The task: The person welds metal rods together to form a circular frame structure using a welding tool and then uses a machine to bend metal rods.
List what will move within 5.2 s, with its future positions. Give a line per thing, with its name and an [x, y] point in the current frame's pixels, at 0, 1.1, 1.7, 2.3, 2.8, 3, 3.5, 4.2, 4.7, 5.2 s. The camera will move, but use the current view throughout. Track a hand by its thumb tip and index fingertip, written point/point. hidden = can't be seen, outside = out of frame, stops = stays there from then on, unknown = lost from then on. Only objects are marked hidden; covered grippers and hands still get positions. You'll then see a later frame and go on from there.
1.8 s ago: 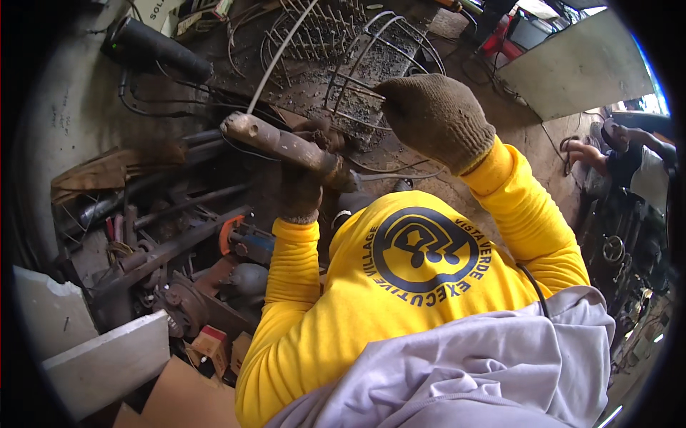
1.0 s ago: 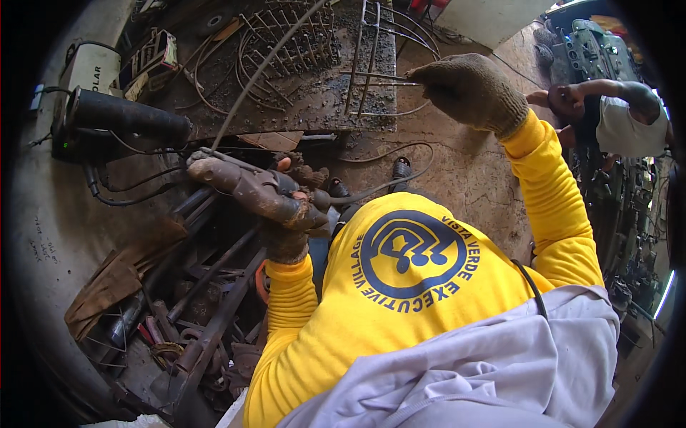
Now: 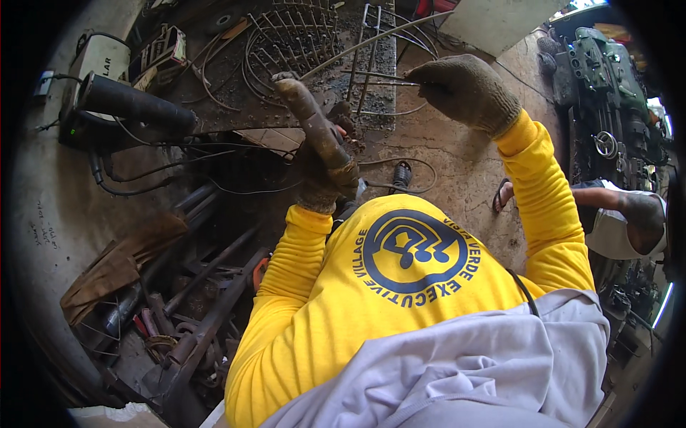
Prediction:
welding electrode holder with electrode: [316, 128] [331, 118] [337, 122] [337, 119] [325, 128] [307, 142] [245, 217] [261, 220] [268, 214] [268, 210]
left hand: [328, 140]/[333, 133] [346, 138]/[343, 122] [344, 141]/[343, 124] [350, 136]/[348, 121] [347, 144]/[343, 129] [344, 152]/[331, 133] [285, 204]/[273, 192] [290, 214]/[282, 204] [299, 215]/[297, 205] [288, 208]/[285, 197]

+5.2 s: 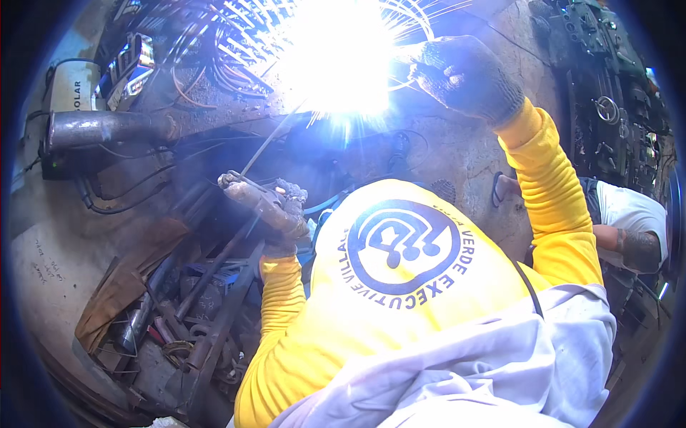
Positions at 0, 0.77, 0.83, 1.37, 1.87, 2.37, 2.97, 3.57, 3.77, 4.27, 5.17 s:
welding electrode holder with electrode: [263, 203] [245, 210] [246, 209] [250, 208] [252, 208] [254, 212] [251, 214] [238, 224] [239, 215] [237, 213] [253, 202]
left hand: [282, 198]/[278, 187] [266, 203]/[267, 194] [263, 203]/[264, 195] [280, 204]/[274, 193] [280, 205]/[275, 191] [285, 202]/[281, 194] [279, 211]/[277, 205] [265, 213]/[268, 209] [255, 209]/[258, 206] [254, 196]/[256, 194] [289, 202]/[285, 186]
right hand: [422, 68]/[411, 54] [411, 68]/[396, 52] [410, 67]/[394, 52] [397, 70]/[388, 59] [398, 72]/[388, 61] [409, 76]/[411, 70] [414, 79]/[403, 67] [407, 75]/[396, 65] [418, 77]/[410, 69] [415, 69]/[408, 60] [422, 66]/[416, 59]

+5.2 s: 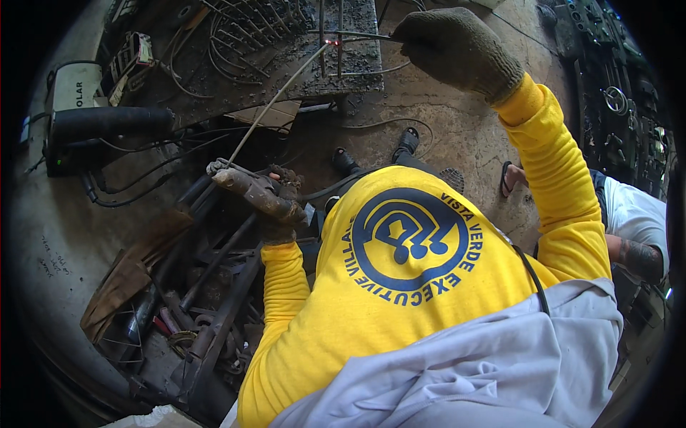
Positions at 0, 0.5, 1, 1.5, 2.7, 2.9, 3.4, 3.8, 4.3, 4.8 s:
welding electrode holder with electrode: [255, 192] [257, 189] [253, 195] [251, 193] [251, 196] [253, 191] [257, 187] [258, 185] [240, 201] [233, 207]
short straight metal rod: [355, 34] [357, 36] [356, 34] [355, 33] [363, 33] [364, 33] [357, 35] [368, 32] [381, 29] [395, 26]
left hand: [291, 191]/[287, 175] [293, 186]/[284, 173] [274, 192]/[274, 180] [283, 188]/[280, 179] [256, 195]/[252, 180] [270, 191]/[267, 177] [298, 188]/[287, 175] [286, 181]/[285, 171] [257, 183]/[263, 178] [254, 191]/[254, 182]
right hand: [414, 44]/[407, 38] [416, 44]/[407, 39] [411, 38]/[410, 40] [411, 44]/[404, 37] [419, 50]/[414, 41] [412, 50]/[407, 38] [410, 43]/[406, 39] [416, 38]/[412, 33] [427, 41]/[423, 37] [453, 59]/[448, 50]

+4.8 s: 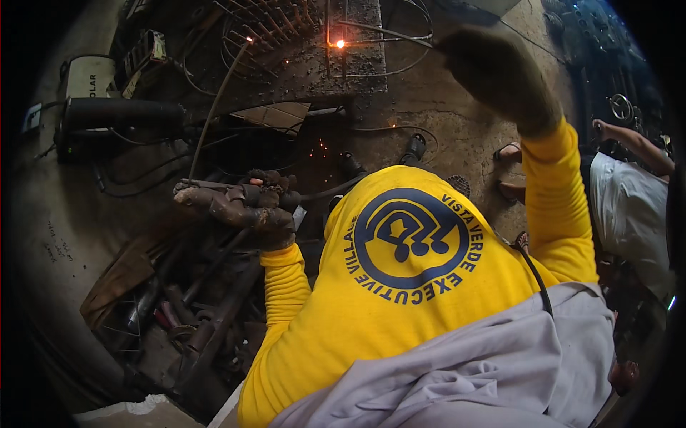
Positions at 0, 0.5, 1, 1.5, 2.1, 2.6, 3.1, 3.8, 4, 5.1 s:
welding electrode holder with electrode: [233, 203] [233, 182] [237, 187] [236, 186] [233, 189] [236, 169] [244, 187] [330, 175] [319, 149] [413, 125]
short straight metal rod: [388, 33] [366, 78] [360, 71] [354, 75] [367, 87] [331, 123] [337, 150] [394, 130] [384, 95] hidden
left hand: [254, 189]/[254, 180] [266, 159]/[267, 157] [275, 175]/[264, 162] [271, 175]/[265, 163] [280, 174]/[264, 164] [282, 162]/[279, 146] [275, 168]/[266, 154] [371, 143]/[352, 132] [378, 130]/[361, 118] [413, 103]/[380, 93]
right hand: [443, 64]/[439, 56] [414, 104]/[410, 94] [406, 83]/[397, 75] [401, 86]/[393, 78] [413, 110]/[408, 100] [378, 146]/[371, 133] [397, 132]/[388, 123] [429, 127]/[412, 123] [435, 95]/[420, 94] outside

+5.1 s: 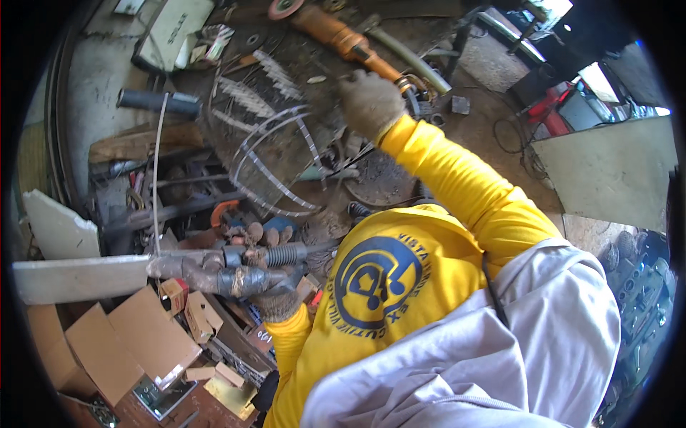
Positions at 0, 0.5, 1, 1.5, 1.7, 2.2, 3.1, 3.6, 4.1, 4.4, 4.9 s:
welding electrode holder with electrode: [220, 273] [417, 33] [589, 37] outside outside outside [542, 2] hidden hidden hidden hidden
curved metal rod: hidden hidden hidden hidden hidden hidden [221, 74] [215, 78] [232, 65] [223, 62] [243, 120]
left hand: [240, 262]/[239, 240] [472, 105]/[464, 74] [439, 166]/[429, 143] [345, 239]/[341, 234] [345, 250]/[341, 248] [348, 266]/[345, 266] [277, 250]/[276, 250] [216, 125]/[213, 123] [223, 102]/[215, 96] [213, 105]/[211, 96] [218, 189]/[215, 176]
right hand: [350, 99]/[348, 85] [430, 144]/[439, 105] [554, 39]/[558, 38] outside outside outside [519, 15]/[548, 13] [489, 170]/[502, 162] [470, 213]/[474, 211] [458, 202]/[465, 198] [383, 132]/[390, 107]

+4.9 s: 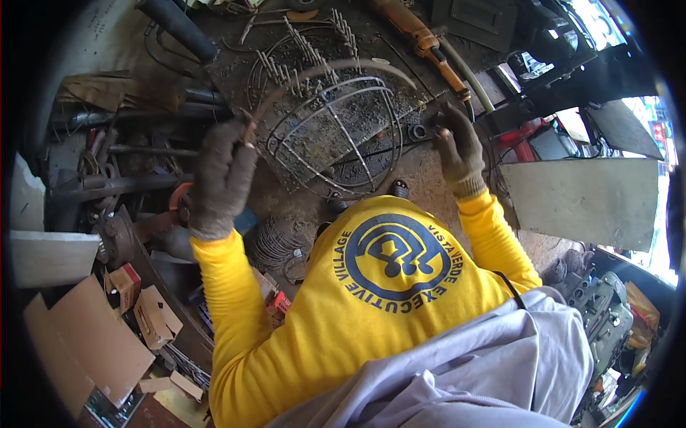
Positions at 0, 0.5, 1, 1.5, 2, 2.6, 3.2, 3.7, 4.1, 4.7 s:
curved metal rod: [332, 66] [332, 120] [332, 119] [337, 113] [344, 105] [332, 112] [331, 106] [212, 38] [259, 47] [265, 47]
left hand: [248, 144]/[247, 126] [281, 181]/[267, 168] [293, 180]/[282, 174] [283, 177]/[277, 180] [283, 173]/[275, 171] [281, 177]/[268, 169] [288, 171]/[280, 170] [213, 81]/[218, 83] [247, 83]/[243, 93] [219, 158]/[222, 161]
right hand: [439, 131]/[443, 110] [390, 109]/[384, 99] [397, 108]/[392, 95] [423, 117]/[421, 97] [397, 113]/[394, 99] [398, 105]/[396, 97] [408, 105]/[407, 97] [399, 71]/[398, 65] [398, 77]/[398, 73] [394, 33]/[391, 24]

